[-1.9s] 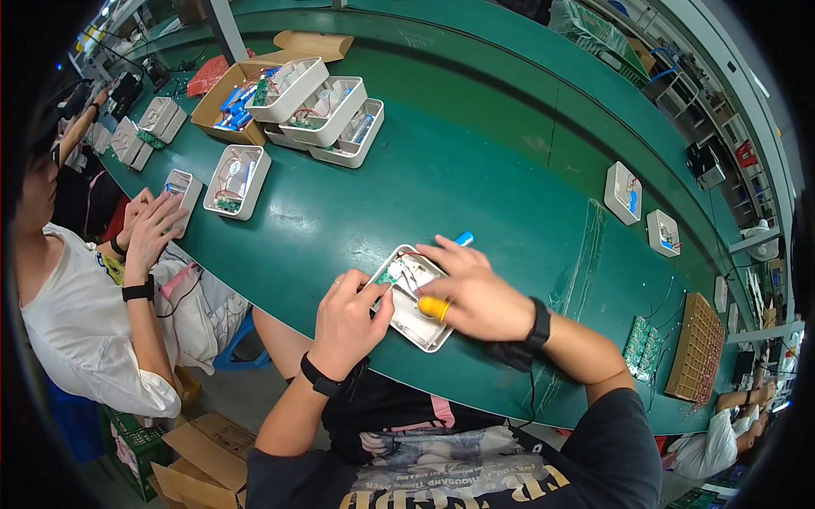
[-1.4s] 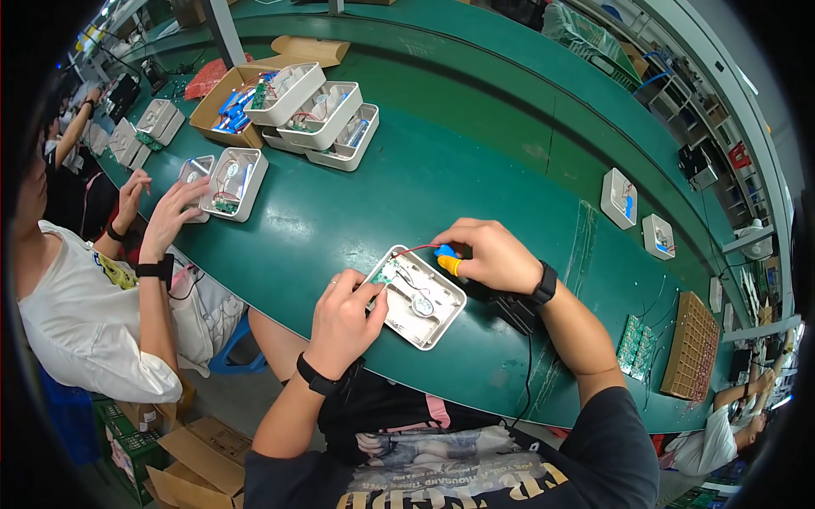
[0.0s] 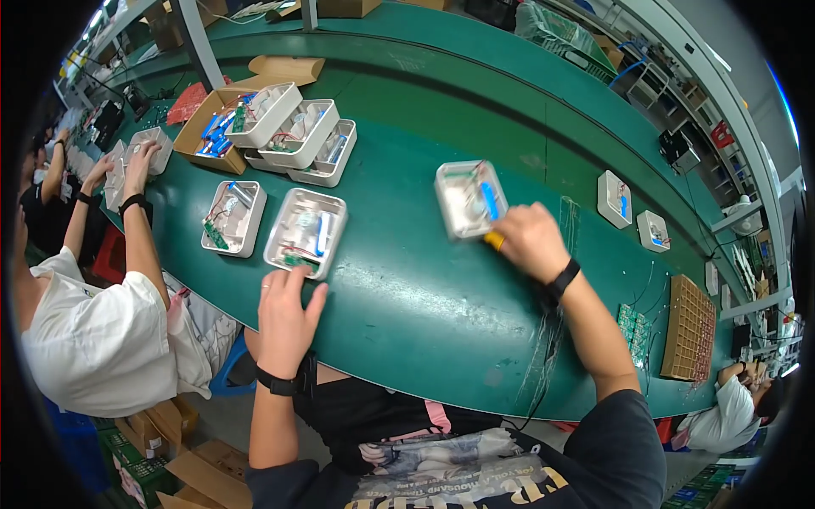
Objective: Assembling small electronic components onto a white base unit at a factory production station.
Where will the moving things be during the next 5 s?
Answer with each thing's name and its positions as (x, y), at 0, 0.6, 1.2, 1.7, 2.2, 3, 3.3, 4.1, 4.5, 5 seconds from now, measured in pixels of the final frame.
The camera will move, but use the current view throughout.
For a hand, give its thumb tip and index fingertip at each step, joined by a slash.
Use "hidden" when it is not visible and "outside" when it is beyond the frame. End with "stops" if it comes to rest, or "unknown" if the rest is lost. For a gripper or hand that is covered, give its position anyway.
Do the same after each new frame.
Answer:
white base unit with wired circuit board and battery: (470, 199) (555, 165) stops
white base unit with wired circuit board and battery: (306, 233) (390, 283) (393, 294) (394, 296) (409, 296) (402, 292) (401, 293) (412, 314) (416, 316) (417, 319)
left hand: (314, 287)/(302, 274) (364, 334)/(359, 316) (370, 336)/(364, 318) (371, 314)/(358, 295) (375, 273)/(371, 271) (378, 314)/(352, 276) (370, 307)/(355, 266) (382, 304)/(374, 276) (384, 307)/(379, 294) (385, 309)/(383, 299)
right hand: (498, 239)/(495, 228) (428, 314)/(421, 295) (400, 332)/(395, 307) (402, 304)/(398, 299) (438, 243)/(431, 236) (427, 249)/(413, 238) (434, 243)/(420, 233) (428, 287)/(413, 273) (418, 289)/(411, 279) (418, 290)/(411, 283)

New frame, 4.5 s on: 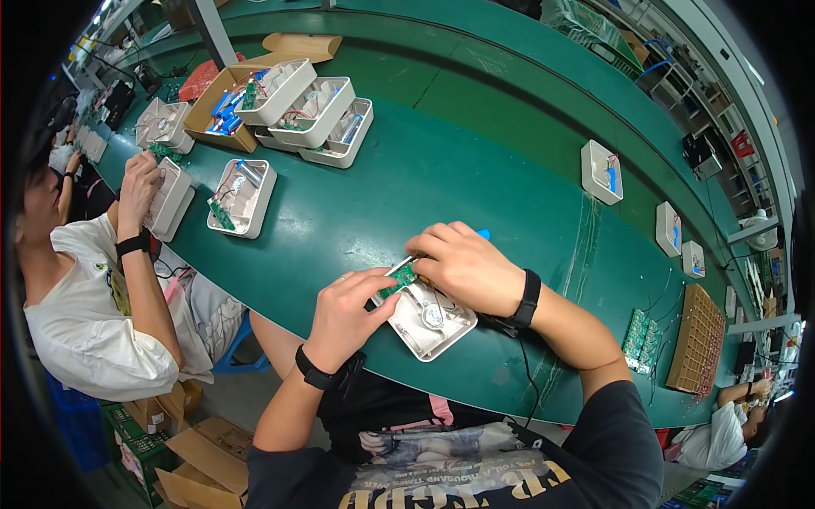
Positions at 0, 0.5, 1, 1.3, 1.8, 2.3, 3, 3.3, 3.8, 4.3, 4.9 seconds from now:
white base unit with wired circuit board and battery: (427, 310) (426, 311) (416, 291) (403, 290) (405, 292) (404, 294) (402, 298) (401, 308) (458, 230) (572, 154) (606, 171)
white base unit with wired circuit board and battery: (242, 197) (242, 197) (242, 197) (242, 197) (242, 197) (242, 197) (242, 197) (242, 197) (242, 197) (296, 224) (388, 267)
left hand: (393, 297)/(388, 283) (394, 299)/(393, 289) (381, 294)/(378, 289) (375, 292)/(368, 290) (373, 291)/(366, 289) unknown
right hand: (430, 281)/(424, 269) (430, 281)/(423, 273) (450, 264)/(431, 254) (438, 296)/(420, 284) (434, 254)/(416, 242) (423, 257)/(407, 239) (418, 273)/(402, 246) (452, 296)/(441, 279) (494, 257)/(486, 244) (578, 181)/(577, 172) (419, 265)/(418, 241)

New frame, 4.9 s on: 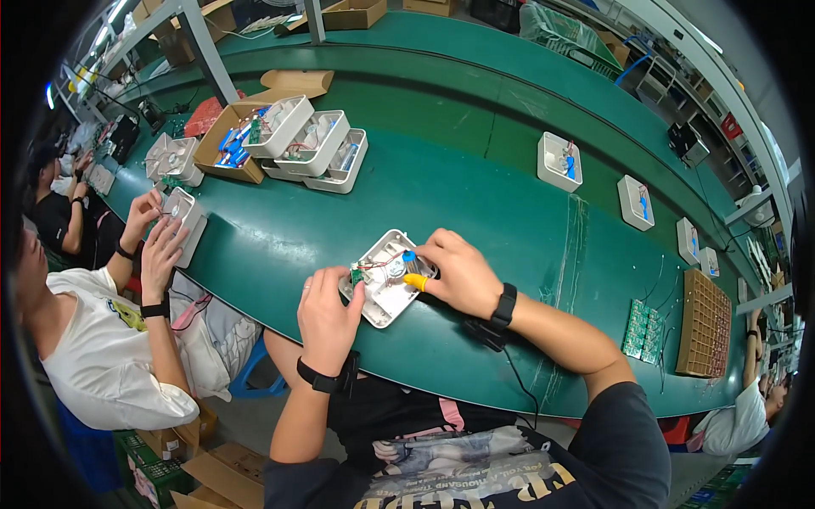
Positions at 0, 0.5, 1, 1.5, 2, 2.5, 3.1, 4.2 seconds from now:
white base unit with wired circuit board and battery: (387, 277) (390, 280) (392, 289) (403, 287) (409, 311) (408, 312) (408, 312) (400, 299)
left hand: (357, 289)/(344, 277) (358, 271)/(351, 268) (377, 263)/(376, 257) (381, 306)/(353, 264) (385, 296)/(377, 272) (383, 297)/(375, 292) (385, 299)/(379, 293) (380, 302)/(372, 305)
right hand: (416, 275)/(414, 253) (445, 250)/(430, 230) (410, 264)/(393, 256) (419, 245)/(409, 233) (412, 282)/(403, 274) (411, 282)/(406, 274) (413, 281)/(405, 278) (421, 303)/(415, 290)

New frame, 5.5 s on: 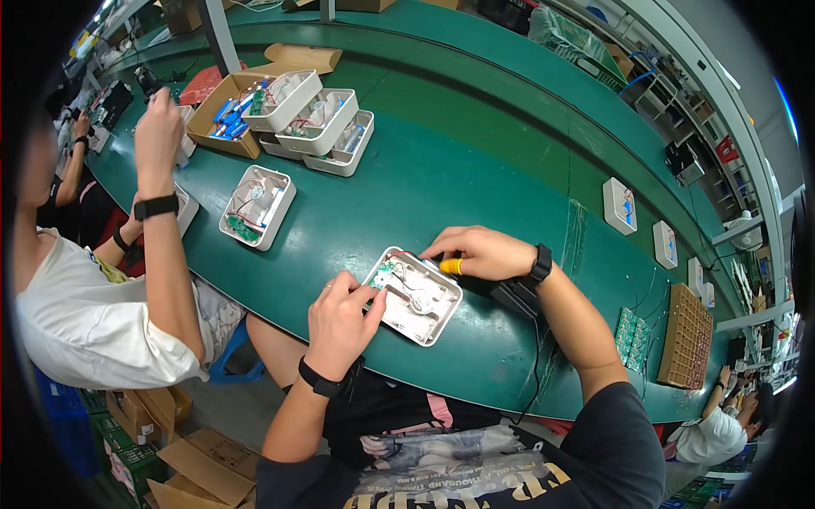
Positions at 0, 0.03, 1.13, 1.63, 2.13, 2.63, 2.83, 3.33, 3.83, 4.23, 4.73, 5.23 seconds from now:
white base unit with wired circuit board and battery: (413, 295) (415, 295) (387, 308) (476, 281) (573, 159) (591, 163) stops
white base unit with wired circuit board and battery: (257, 207) (257, 207) (257, 207) (257, 207) (257, 207) (329, 237) (394, 278) (412, 286) (421, 296) (417, 299) (417, 300) (431, 307)
left hand: (380, 295)/(370, 298) (379, 295)/(370, 297) (372, 300)/(364, 300) (353, 294)/(344, 264) (317, 283)/(305, 257) (318, 290)/(310, 275) (365, 322)/(362, 308) (380, 331)/(380, 314) (392, 274)/(384, 269) (401, 257)/(397, 256) (385, 320)/(365, 279) (395, 296)/(391, 266)
right hand: (446, 272)/(424, 257) (447, 274)/(424, 258) (427, 302)/(418, 284) (453, 310)/(449, 299) (568, 180)/(570, 177) (459, 260)/(453, 243) (419, 311)/(412, 288) (413, 324)/(412, 306) (447, 266)/(446, 261) (443, 257)/(434, 244) (443, 264)/(434, 252) (438, 279)/(429, 269)

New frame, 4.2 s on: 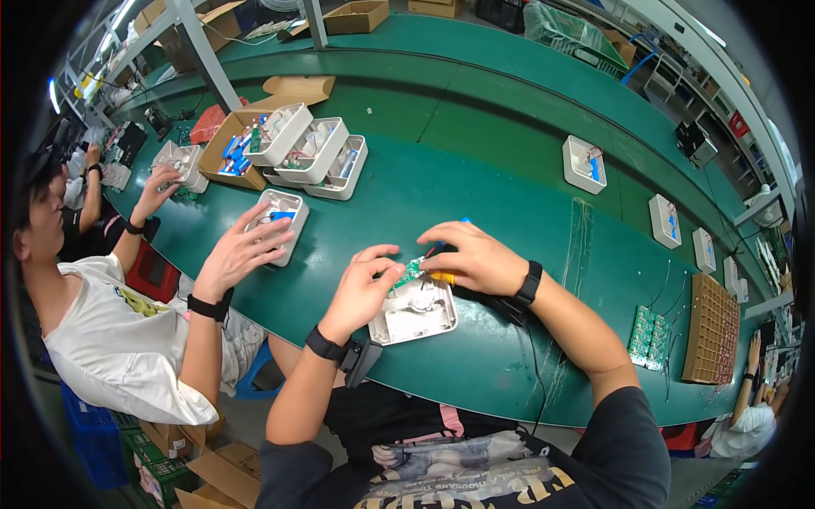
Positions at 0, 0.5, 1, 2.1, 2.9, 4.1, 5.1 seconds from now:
white base unit with wired circuit board and battery: (413, 309) (411, 310) (425, 316) (422, 302) (416, 304) (437, 334) (434, 322)
left hand: (400, 271)/(398, 270) (388, 331)/(368, 293) (396, 308)/(391, 280) (394, 307)/(390, 303) (393, 305)/(388, 305) (408, 329)/(406, 323) (404, 325)/(401, 320)
right hand: (439, 267)/(428, 255) (440, 274)/(429, 263) (435, 289)/(426, 280) (447, 295)/(433, 287) (447, 309)/(423, 296) (443, 311)/(435, 304) (451, 294)/(438, 287)

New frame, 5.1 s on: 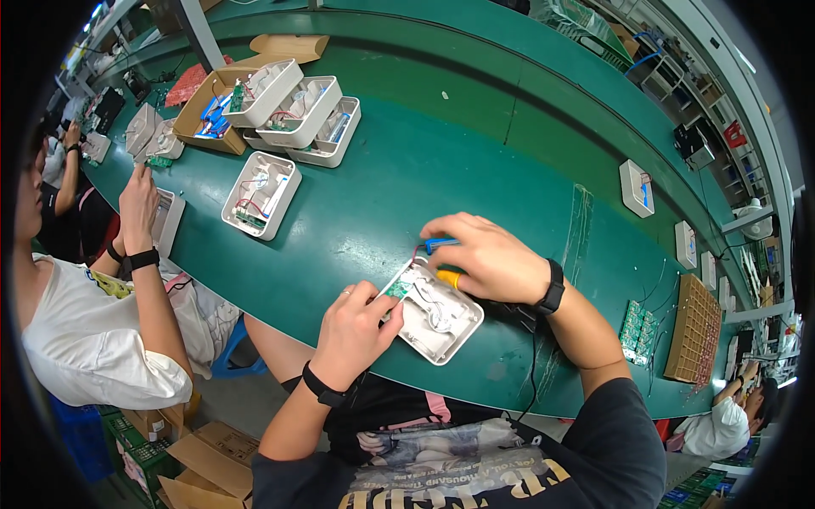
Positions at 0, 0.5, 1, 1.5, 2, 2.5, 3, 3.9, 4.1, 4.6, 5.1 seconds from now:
white base unit with wired circuit board and battery: (432, 312) (416, 296) (424, 299) (417, 297) (416, 298) (415, 300) (412, 295) (412, 294) (442, 254) (579, 145) (590, 149)
white base unit with wired circuit board and battery: (261, 195) (261, 195) (261, 195) (261, 195) (261, 195) (261, 195) (261, 195) (261, 195) (261, 195) (282, 209) (400, 275)
right hand: (448, 279)/(434, 271) (440, 294)/(420, 283) (449, 260)/(432, 244) (434, 281)/(419, 260) (438, 276)/(416, 263) (412, 263)/(395, 254) (423, 275)/(405, 244) (472, 318)/(457, 303) (491, 289)/(479, 276) (588, 166)/(585, 162) (419, 322)/(412, 298)

